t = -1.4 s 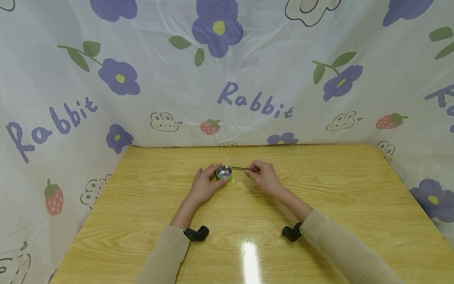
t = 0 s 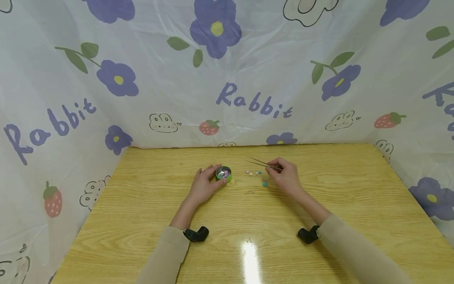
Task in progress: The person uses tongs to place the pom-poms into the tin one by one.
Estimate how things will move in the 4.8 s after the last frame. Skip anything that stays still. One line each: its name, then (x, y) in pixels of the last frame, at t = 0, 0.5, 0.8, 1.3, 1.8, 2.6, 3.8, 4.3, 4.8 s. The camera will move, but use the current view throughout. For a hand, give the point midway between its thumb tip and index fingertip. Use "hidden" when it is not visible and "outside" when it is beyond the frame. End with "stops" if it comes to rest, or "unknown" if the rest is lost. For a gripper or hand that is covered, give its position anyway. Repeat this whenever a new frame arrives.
metal tweezers: (265, 164) (281, 174) (281, 180) (283, 182) (283, 183) (283, 185) (283, 184) (281, 181) (273, 173)
large blue pom-pom: (265, 184) (265, 184) (265, 184) (265, 184) (265, 184) (265, 184) (265, 183) (264, 180) (255, 172)
right hand: (260, 167) (276, 177) (276, 182) (277, 184) (277, 185) (277, 187) (277, 187) (275, 184) (268, 177)

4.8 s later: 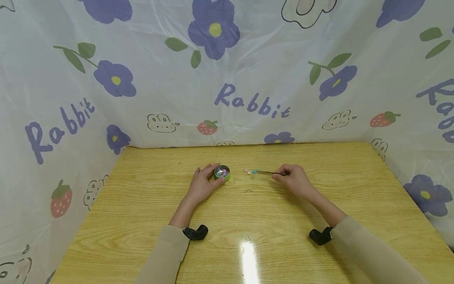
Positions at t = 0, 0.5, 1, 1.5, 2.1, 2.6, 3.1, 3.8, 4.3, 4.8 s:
metal tweezers: (272, 173) (255, 169) (245, 169) (241, 170) (244, 172) (249, 169) (259, 169) (272, 170) (276, 171) (276, 172)
large blue pom-pom: (254, 172) (238, 168) (228, 169) (225, 170) hidden hidden hidden hidden hidden hidden
right hand: (266, 176) (250, 173) (240, 173) (236, 173) (238, 175) (244, 171) (252, 171) (267, 172) (270, 174) (270, 175)

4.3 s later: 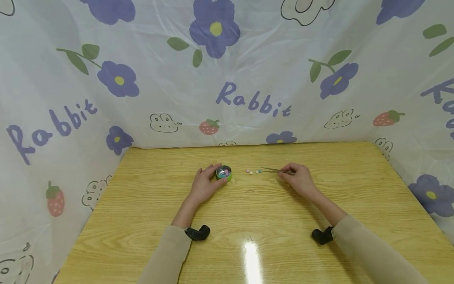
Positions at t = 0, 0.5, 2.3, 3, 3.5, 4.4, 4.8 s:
metal tweezers: (278, 170) (278, 172) (278, 172) (275, 163) (262, 160) (244, 163) (243, 164)
small teal pom-pom: (260, 171) (260, 171) (261, 171) (259, 159) (246, 156) (227, 161) hidden
right hand: (272, 173) (272, 174) (271, 175) (270, 167) (258, 163) (239, 166) (238, 167)

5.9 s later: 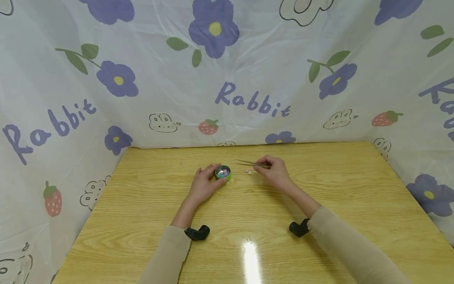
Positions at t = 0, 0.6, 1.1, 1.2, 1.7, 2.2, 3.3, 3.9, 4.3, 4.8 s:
metal tweezers: (253, 163) (264, 166) (275, 171) (275, 171) (273, 172) (272, 172) (273, 173) (274, 168) (269, 165) (261, 162)
small cream pom-pom: (256, 172) (256, 172) (256, 172) (256, 172) (256, 172) (256, 172) (256, 171) (257, 165) (253, 161) (244, 158)
right hand: (248, 167) (258, 168) (269, 173) (269, 173) (268, 174) (267, 175) (268, 176) (268, 171) (264, 168) (256, 166)

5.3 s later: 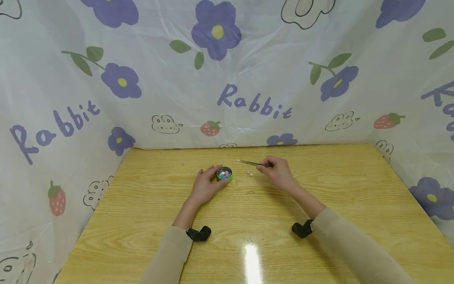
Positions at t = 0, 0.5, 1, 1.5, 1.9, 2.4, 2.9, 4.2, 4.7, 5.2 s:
metal tweezers: (255, 164) (247, 168) (244, 168) (244, 168) (250, 166) (257, 166) (265, 167) (264, 173) stops
small cream pom-pom: (238, 160) (230, 165) (227, 166) hidden hidden hidden hidden hidden hidden hidden
right hand: (251, 168) (243, 171) (239, 171) (239, 171) (245, 169) (251, 169) (259, 170) (259, 175) stops

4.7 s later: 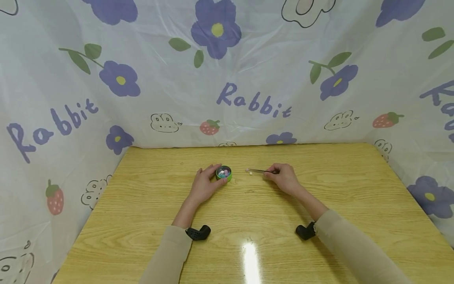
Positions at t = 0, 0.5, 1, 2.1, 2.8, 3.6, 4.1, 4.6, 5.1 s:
metal tweezers: (263, 171) (262, 170) (260, 168) (246, 167) (244, 166) (250, 167) (258, 167) (264, 170) (267, 173)
small pink pom-pom: (247, 170) (245, 168) (244, 165) (229, 166) hidden hidden hidden hidden hidden
right hand: (258, 174) (257, 173) (255, 171) (241, 171) (238, 170) (244, 169) (253, 170) (259, 173) (262, 175)

